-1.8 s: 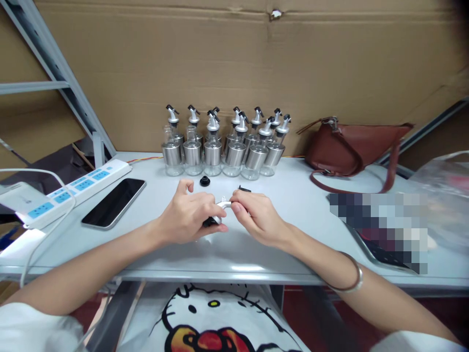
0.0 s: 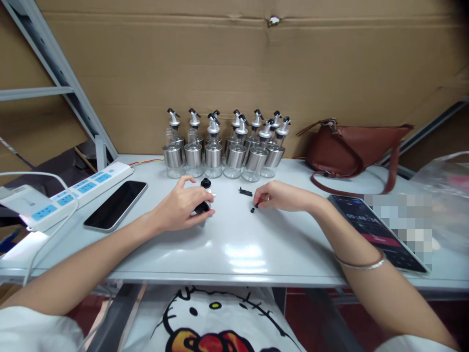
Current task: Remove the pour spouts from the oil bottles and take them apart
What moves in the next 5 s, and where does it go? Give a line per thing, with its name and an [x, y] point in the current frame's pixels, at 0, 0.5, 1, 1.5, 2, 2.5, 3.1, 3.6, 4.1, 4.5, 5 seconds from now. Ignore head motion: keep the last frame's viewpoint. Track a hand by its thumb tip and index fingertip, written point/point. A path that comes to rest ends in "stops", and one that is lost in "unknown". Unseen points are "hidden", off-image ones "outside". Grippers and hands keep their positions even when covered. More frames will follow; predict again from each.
silver pour spout: [210, 199] [210, 201] [211, 203] [212, 203] [208, 204] [218, 204] [223, 205] [221, 206] [239, 181] [220, 209] [217, 211]
black rubber stopper: [202, 207] [202, 209] [202, 211] [203, 210] [200, 211] [209, 207] [215, 205] [213, 205] [193, 186] stops
left hand: [212, 208]/[212, 204] [214, 212]/[212, 207] [214, 213]/[213, 209] [214, 213]/[214, 207] [210, 212]/[209, 203] [217, 210]/[219, 202] [215, 210]/[217, 203] [202, 195]/[199, 205] [194, 188]/[189, 186] [193, 187]/[195, 184] [211, 208]/[215, 194]
right hand: [262, 206]/[257, 209] [259, 210]/[254, 211] [262, 209]/[256, 210] [264, 209]/[259, 211] [263, 209]/[257, 211] [235, 200]/[232, 194] [225, 209]/[225, 212] [233, 208]/[227, 208] [249, 184]/[238, 178] [229, 214]/[226, 215] [228, 225]/[216, 221]

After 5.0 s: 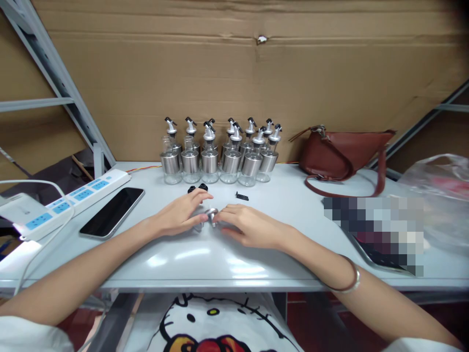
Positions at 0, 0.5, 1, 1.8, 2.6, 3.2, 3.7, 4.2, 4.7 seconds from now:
left hand: [208, 213]/[212, 199] [209, 229]/[215, 211] [210, 234]/[215, 209] [205, 225]/[217, 201] [196, 221]/[218, 199] [196, 224]/[215, 211] [198, 224]/[215, 209] stops
right hand: [225, 230]/[213, 226] [226, 231]/[216, 230] [226, 226]/[224, 228] [225, 227]/[215, 212] [225, 228]/[209, 216] [227, 229]/[211, 219] stops

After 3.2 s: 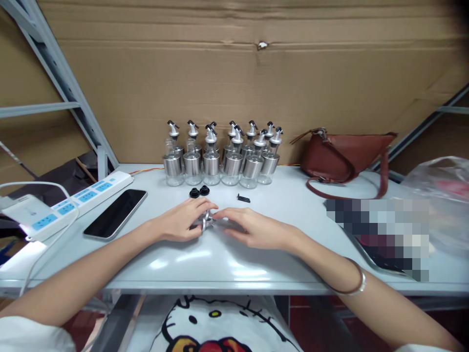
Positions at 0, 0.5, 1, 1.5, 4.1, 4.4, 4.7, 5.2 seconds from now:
glass oil bottle with steel sleeve: [178, 154] [178, 154] [178, 154] [178, 154] [175, 153] [179, 155] [169, 140] [201, 168]
silver pour spout: [174, 132] [174, 132] [174, 132] [174, 132] hidden hidden [171, 112] [214, 110]
black rubber stopper: [174, 138] [174, 138] [174, 138] [174, 138] hidden hidden hidden [213, 123]
black spout lever: [175, 125] [175, 125] [175, 125] [175, 125] hidden hidden hidden [218, 81]
right hand: [229, 231]/[213, 221] [229, 229]/[214, 220] [229, 229]/[214, 221] [228, 229]/[214, 221] [161, 118]/[160, 108] [157, 129]/[161, 125] [167, 101]/[163, 90] [192, 60]/[212, 24]

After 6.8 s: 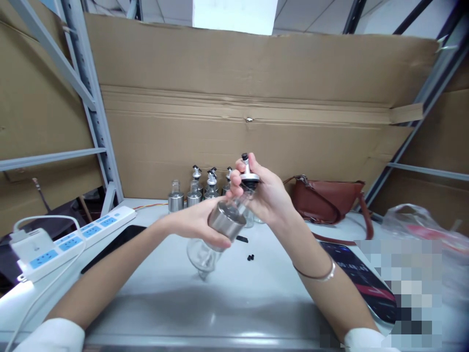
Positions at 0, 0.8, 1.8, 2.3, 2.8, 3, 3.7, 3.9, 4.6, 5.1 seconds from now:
glass oil bottle with steel sleeve: [222, 228] hidden [184, 196] stops
silver pour spout: [248, 173] [337, 139] [230, 212] [218, 254] [227, 264] [228, 266] [219, 252] [219, 253] [215, 246] [217, 243]
black rubber stopper: [249, 184] [332, 151] [227, 221] [213, 262] [220, 275] [221, 276] [211, 260] [211, 261] [208, 253] [210, 251]
black spout lever: hidden hidden [235, 199] [225, 244] [233, 251] [235, 253] [240, 229] [248, 230] [244, 237] [242, 239]
small black spout cap: [245, 156] [338, 129] [249, 208] [219, 236] [226, 244] [228, 246] [221, 237] [221, 237] [218, 232] [221, 231]
right hand: [244, 147]/[241, 171] [336, 128]/[331, 142] [233, 206]/[232, 205] [220, 254]/[224, 240] [229, 268]/[225, 250] [232, 268]/[229, 253] [242, 227]/[242, 232] [249, 233]/[248, 237] [247, 242]/[244, 240] [249, 241]/[243, 240]

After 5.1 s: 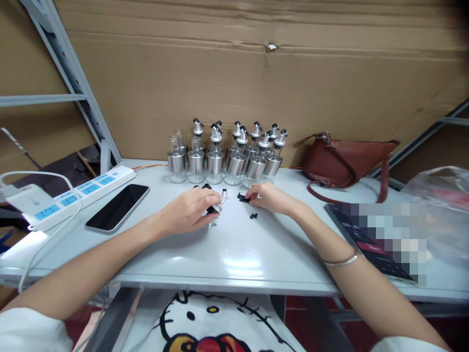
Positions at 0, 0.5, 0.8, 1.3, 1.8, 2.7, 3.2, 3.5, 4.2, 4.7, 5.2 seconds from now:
small black spout cap: [224, 191] [230, 194] [233, 196] [238, 191] [242, 186] [254, 204] [247, 215] [247, 214] [248, 210] [251, 211] [252, 214]
right hand: [252, 202]/[247, 201] [240, 193]/[227, 189] [237, 195]/[229, 198] [233, 197]/[247, 211] [244, 187]/[241, 192] [261, 205]/[254, 208] [252, 205]/[248, 210] [245, 212]/[244, 214] [254, 208]/[247, 212] [258, 222]/[247, 214] [257, 217]/[250, 216]

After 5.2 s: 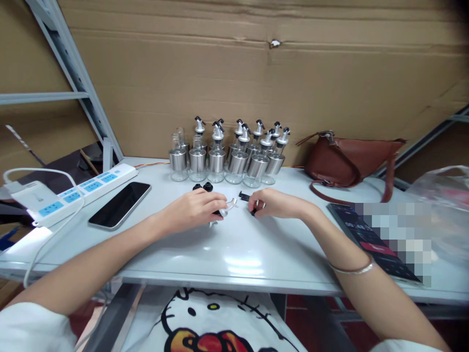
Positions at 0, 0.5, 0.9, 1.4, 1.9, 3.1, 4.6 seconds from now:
silver pour spout: [228, 206] [228, 207] [227, 205] [222, 208] [225, 210] [226, 203] [231, 187]
black rubber stopper: [218, 213] [218, 208] [220, 204] [214, 207] [217, 208] [219, 203] [194, 187]
left hand: [224, 217]/[226, 209] [222, 215]/[227, 202] [221, 209]/[221, 201] [216, 207]/[215, 205] [217, 208]/[213, 215] [217, 209]/[215, 202] [199, 188]/[199, 187]
right hand: [258, 216]/[252, 214] [231, 210]/[230, 199] [233, 208]/[234, 209] [227, 212]/[229, 211] [235, 204]/[237, 208] [227, 196]/[244, 213] [237, 189]/[241, 188]

